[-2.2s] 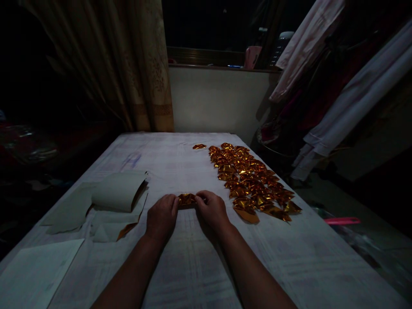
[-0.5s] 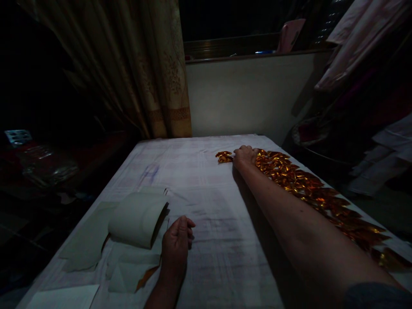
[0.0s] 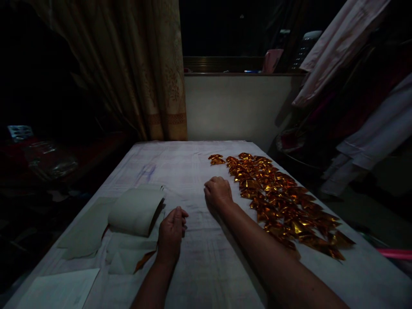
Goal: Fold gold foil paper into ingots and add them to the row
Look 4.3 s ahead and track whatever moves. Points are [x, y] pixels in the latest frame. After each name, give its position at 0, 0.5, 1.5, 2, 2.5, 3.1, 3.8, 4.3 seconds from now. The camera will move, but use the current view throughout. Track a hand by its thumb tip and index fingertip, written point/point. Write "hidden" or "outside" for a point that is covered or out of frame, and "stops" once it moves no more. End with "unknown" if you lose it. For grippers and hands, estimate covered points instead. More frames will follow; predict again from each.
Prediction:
gold foil sheet with pale backing: [136, 210] [136, 210] [140, 206] [140, 212] [210, 236] [211, 251] [220, 256] [217, 240]
left hand: [181, 207]/[185, 218] [184, 209]/[187, 220] [150, 223]/[143, 208] [142, 223]/[145, 220] [209, 253]/[207, 259] [197, 273]/[203, 260] [206, 269]/[200, 274] [205, 235]/[205, 234]
right hand: [207, 188]/[206, 188] [218, 227]/[212, 224] [222, 235]/[213, 235] [222, 236]/[213, 236] [237, 228]/[227, 218] [228, 234]/[217, 229] [234, 249]/[226, 245] [233, 234]/[229, 234]

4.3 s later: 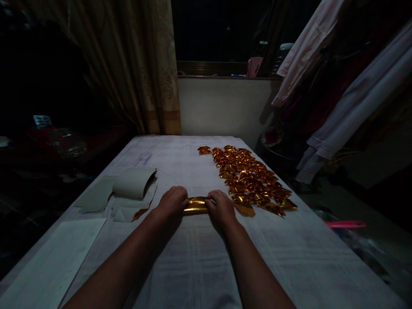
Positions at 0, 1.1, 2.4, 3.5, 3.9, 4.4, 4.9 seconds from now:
left hand: [186, 201]/[187, 201] [186, 204]/[185, 208] [185, 202]/[180, 204] [183, 206]/[187, 206] [189, 212]/[188, 212] [191, 214]/[189, 212] [191, 217]/[191, 212]
right hand: [208, 201]/[205, 201] [200, 195]/[201, 190] [204, 194]/[203, 197] [205, 202]/[203, 203] [205, 201]/[202, 198] [198, 214]/[200, 212] [207, 217]/[205, 214]

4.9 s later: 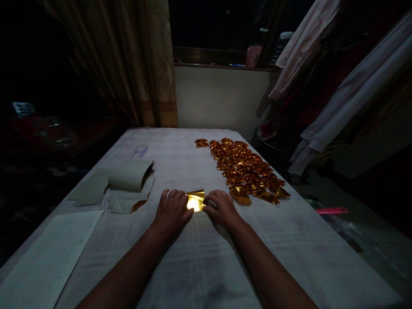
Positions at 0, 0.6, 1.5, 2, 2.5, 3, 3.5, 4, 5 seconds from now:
left hand: [189, 207]/[189, 203] [194, 207]/[190, 202] [195, 207]/[190, 201] [193, 207]/[191, 200] [187, 208]/[190, 198] [179, 209]/[185, 198] [172, 209]/[183, 198] [188, 206]/[194, 199] [181, 210]/[183, 197]
right hand: [205, 207]/[203, 204] [207, 207]/[205, 205] [213, 203]/[208, 203] [208, 204]/[205, 193] [193, 222]/[194, 202] unknown

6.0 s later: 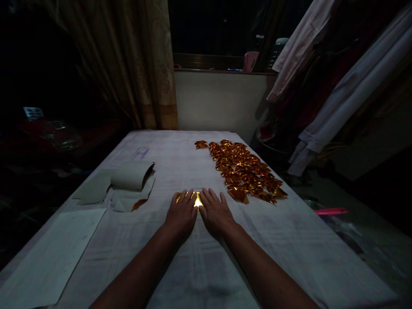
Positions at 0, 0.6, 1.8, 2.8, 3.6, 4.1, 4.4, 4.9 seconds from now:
left hand: [195, 207]/[196, 195] [178, 208]/[181, 195] [173, 209]/[178, 198] [178, 204]/[174, 210] [176, 204]/[173, 210] [180, 205]/[182, 205] [191, 216]/[196, 208] [196, 223]/[195, 208]
right hand: [200, 206]/[199, 193] [200, 206]/[200, 193] [198, 210]/[195, 209] [202, 201]/[200, 204] stops

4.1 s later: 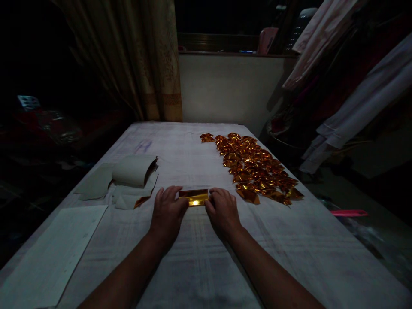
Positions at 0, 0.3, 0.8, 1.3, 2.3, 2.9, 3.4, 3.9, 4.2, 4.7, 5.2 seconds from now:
gold foil sheet with pale backing: [193, 197] [194, 198] [193, 198] [193, 198] [192, 198] [192, 199] [193, 198] [194, 199] [193, 196] [191, 191] [192, 215]
left hand: [184, 204]/[186, 204] [196, 216]/[201, 208] [201, 224]/[200, 207] [182, 224]/[183, 206] [189, 221]/[191, 207] [180, 221]/[182, 206] [179, 219]/[184, 206] [181, 205]/[179, 201] [182, 202]/[179, 194] [183, 196]/[182, 195] [185, 199]/[186, 197]
right hand: [208, 200]/[208, 203] [209, 201]/[208, 203] [208, 200]/[207, 203] [210, 200]/[208, 200] [204, 219]/[202, 201] [202, 219]/[202, 201] [186, 223]/[185, 205] [210, 218]/[205, 201] [209, 205]/[207, 186] [210, 202]/[208, 189] [218, 195]/[213, 186]

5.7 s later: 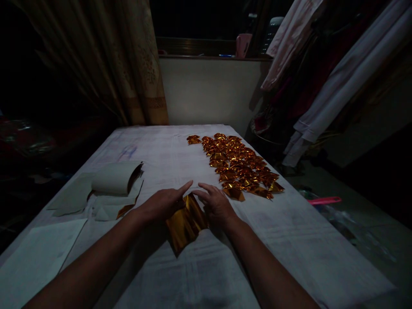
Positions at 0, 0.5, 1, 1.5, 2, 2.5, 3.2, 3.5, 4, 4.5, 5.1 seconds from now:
gold foil sheet with pale backing: [187, 221] [188, 196] [183, 205] [183, 203] stops
left hand: [182, 203]/[191, 182] [184, 197]/[187, 196] [174, 222]/[178, 219] [173, 212]/[169, 217] [177, 215]/[181, 208] [190, 238]/[192, 215] [182, 241]/[184, 214] [173, 239]/[176, 216] [178, 238]/[179, 215] [172, 235]/[174, 217] [170, 214]/[168, 204]
right hand: [205, 203]/[192, 193] [198, 208]/[194, 208] [195, 219]/[191, 215] [198, 208]/[198, 212] [196, 206]/[199, 210] [197, 206]/[199, 209] [184, 232]/[185, 209] [193, 229]/[194, 208] [193, 228]/[194, 207] [179, 235]/[177, 213] [199, 207]/[198, 193]

